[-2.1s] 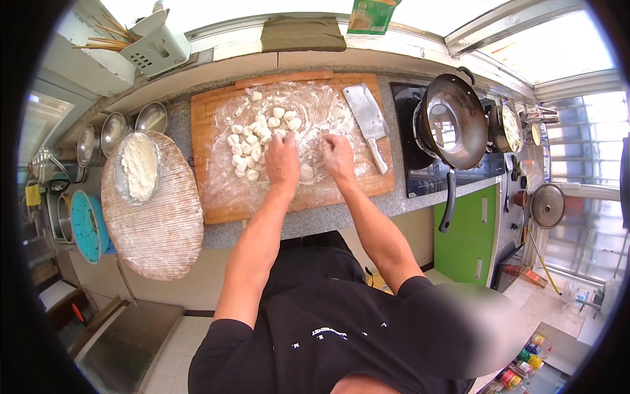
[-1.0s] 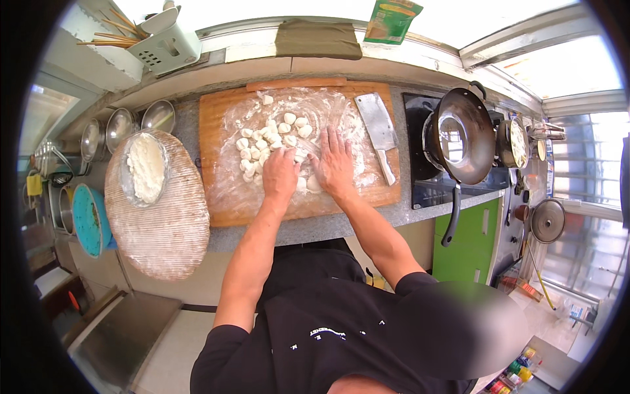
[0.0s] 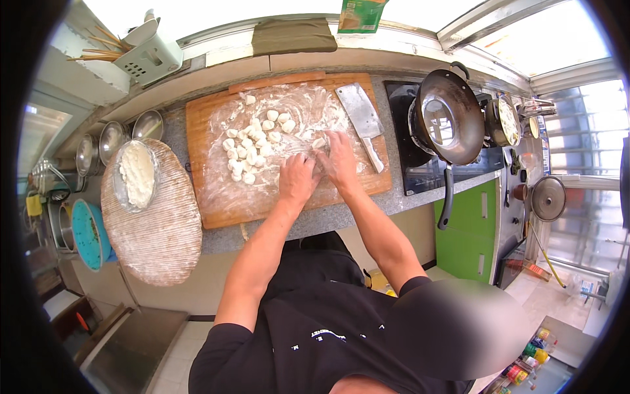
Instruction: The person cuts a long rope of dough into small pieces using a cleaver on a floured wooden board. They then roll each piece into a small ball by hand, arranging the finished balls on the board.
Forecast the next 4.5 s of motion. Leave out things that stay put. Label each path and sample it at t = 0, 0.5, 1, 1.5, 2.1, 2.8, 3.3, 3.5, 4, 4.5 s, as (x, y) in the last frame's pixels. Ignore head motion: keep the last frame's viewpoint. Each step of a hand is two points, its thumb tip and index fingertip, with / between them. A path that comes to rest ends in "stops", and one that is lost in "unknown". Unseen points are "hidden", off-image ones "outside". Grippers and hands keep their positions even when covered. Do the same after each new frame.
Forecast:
small white dough piece: (287, 126) (287, 126) (287, 126) (312, 137) (322, 156) (313, 160) stops
small white dough piece: (283, 118) (283, 118) (283, 118) (283, 118) (283, 118) (283, 118) (321, 141) (320, 141) (315, 144) (306, 148)
left hand: (317, 173)/(313, 163) (295, 165)/(293, 154) (287, 148)/(285, 135) (300, 143)/(306, 133) (298, 164)/(295, 156) (284, 139)/(273, 127) (310, 148)/(311, 140) (311, 165)/(307, 156) (281, 154)/(279, 143) (289, 143)/(282, 130)
right hand: (321, 148)/(326, 135) (325, 138)/(331, 125) (330, 136)/(339, 118) (309, 173)/(309, 162) (326, 158)/(330, 147) (332, 138)/(337, 125) (328, 156)/(327, 146) (319, 148)/(315, 136) (302, 137)/(312, 115) (332, 131)/(336, 118)

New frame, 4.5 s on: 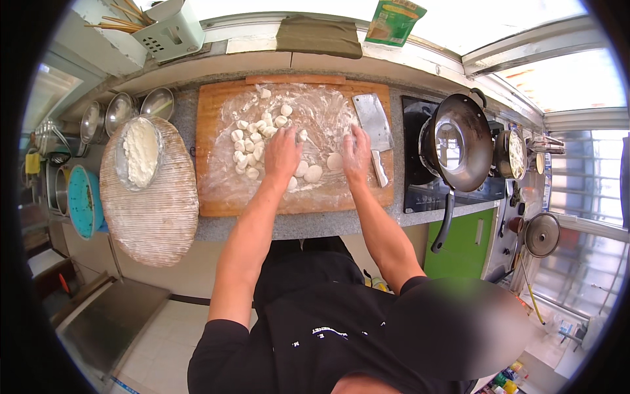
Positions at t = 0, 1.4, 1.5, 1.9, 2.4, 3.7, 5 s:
small white dough piece: (286, 110) (286, 110) (286, 110) (286, 110) (286, 110) (336, 150) (338, 164)
left hand: (299, 143)/(293, 129) (298, 160)/(296, 149) (294, 157)/(292, 144) (295, 159)/(293, 148) (298, 150)/(298, 140) (327, 165)/(326, 152) (287, 132)/(286, 129)
right hand: (343, 138)/(349, 126) (315, 148)/(335, 124) (317, 143)/(338, 121) (336, 174)/(341, 160) (341, 171)/(352, 161) (337, 161)/(342, 143) (338, 173)/(343, 160)

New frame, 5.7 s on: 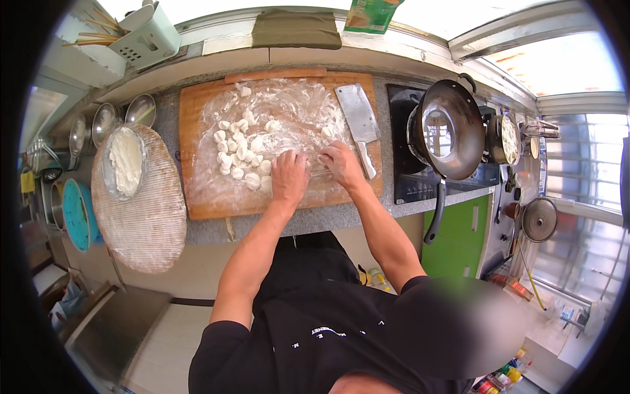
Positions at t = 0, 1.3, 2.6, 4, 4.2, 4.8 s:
left hand: (308, 171)/(306, 157) (309, 153)/(304, 133) (308, 171)/(295, 149) (242, 182)/(239, 165) (255, 169)/(255, 151) (265, 173)/(268, 163)
right hand: (321, 158)/(321, 153) (326, 140)/(324, 131) (324, 177)/(332, 155) (255, 154)/(276, 126) (262, 157)/(279, 131) (282, 169)/(276, 155)

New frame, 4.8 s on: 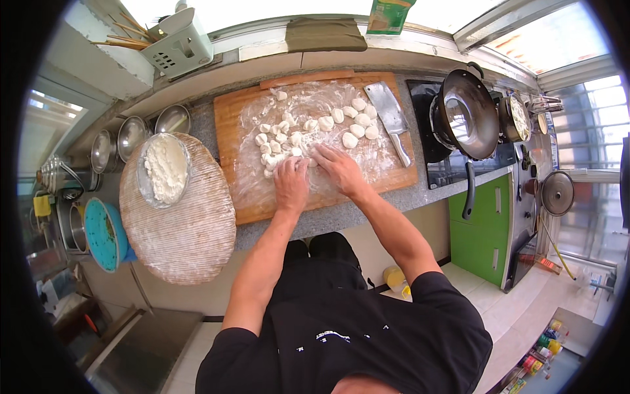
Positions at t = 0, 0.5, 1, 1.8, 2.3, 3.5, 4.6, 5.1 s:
small white dough piece: hidden hidden hidden hidden hidden (323, 170) (358, 155) (359, 155)
left hand: (306, 171)/(308, 162) (295, 181)/(298, 169) (291, 176)/(287, 167) (291, 186)/(288, 173) (291, 174)/(286, 164) (289, 196)/(281, 184) (308, 180)/(304, 164) (290, 164)/(290, 150)
right hand: (322, 166)/(315, 154) (300, 146)/(310, 124) (317, 150)/(325, 129) (300, 158)/(316, 131) (320, 173)/(323, 149) (315, 151)/(326, 129) (323, 155)/(330, 138) (296, 160)/(311, 132)

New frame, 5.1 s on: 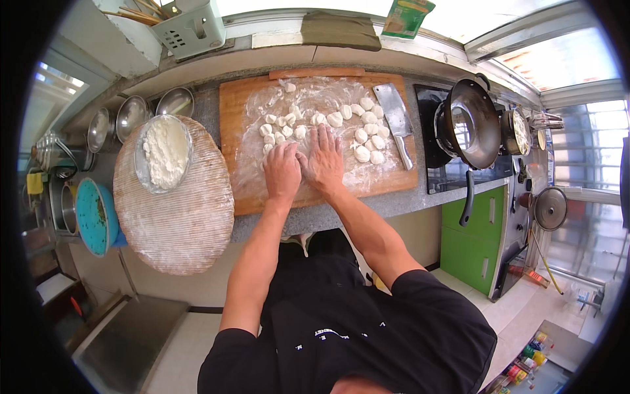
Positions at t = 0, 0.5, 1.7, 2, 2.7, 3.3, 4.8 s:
small white dough piece: (274, 170) (274, 170) (278, 170) (315, 170) hidden hidden hidden
left hand: (293, 157)/(294, 143) (314, 164)/(315, 155) (284, 177)/(277, 165) (317, 175)/(316, 159) (285, 163)/(280, 150) (324, 179)/(322, 161) (305, 173)/(299, 160)
right hand: (299, 154)/(317, 127) (326, 178)/(329, 152) (310, 177)/(317, 152) (325, 164)/(329, 141) (299, 158)/(315, 131) (327, 146)/(330, 125) (323, 149)/(329, 130)

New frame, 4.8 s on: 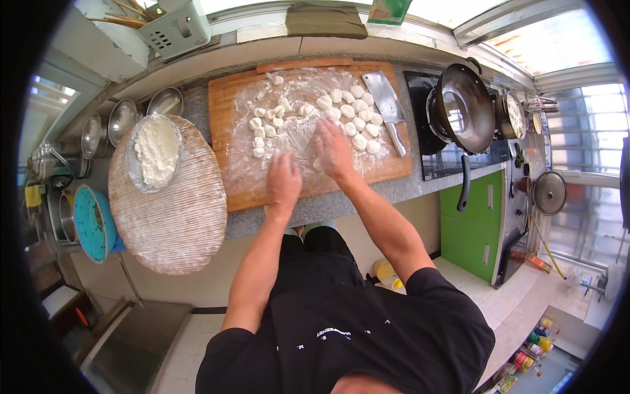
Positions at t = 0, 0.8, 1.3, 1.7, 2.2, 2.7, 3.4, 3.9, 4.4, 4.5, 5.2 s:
small white dough piece: (258, 152) (285, 163) hidden hidden hidden hidden hidden hidden hidden hidden hidden
small white dough piece: (258, 143) (258, 143) (258, 143) (262, 145) (302, 159) hidden hidden hidden hidden hidden hidden
left hand: (298, 166)/(291, 153) (285, 168)/(283, 157) (282, 162)/(280, 150) (266, 149)/(256, 136) (304, 166)/(299, 152) (266, 155)/(263, 144) (278, 143)/(272, 133) (284, 153)/(282, 145) (268, 138)/(262, 126) (266, 138)/(260, 128) (289, 161)/(284, 152)
right hand: (314, 141)/(319, 121) (306, 182)/(300, 160) (303, 145)/(308, 123) (287, 159)/(297, 129) (313, 174)/(311, 150) (291, 142)/(309, 118) (300, 192)/(294, 166) (307, 133)/(315, 116) (285, 144)/(301, 117) (290, 147)/(303, 121) (303, 138)/(312, 119)

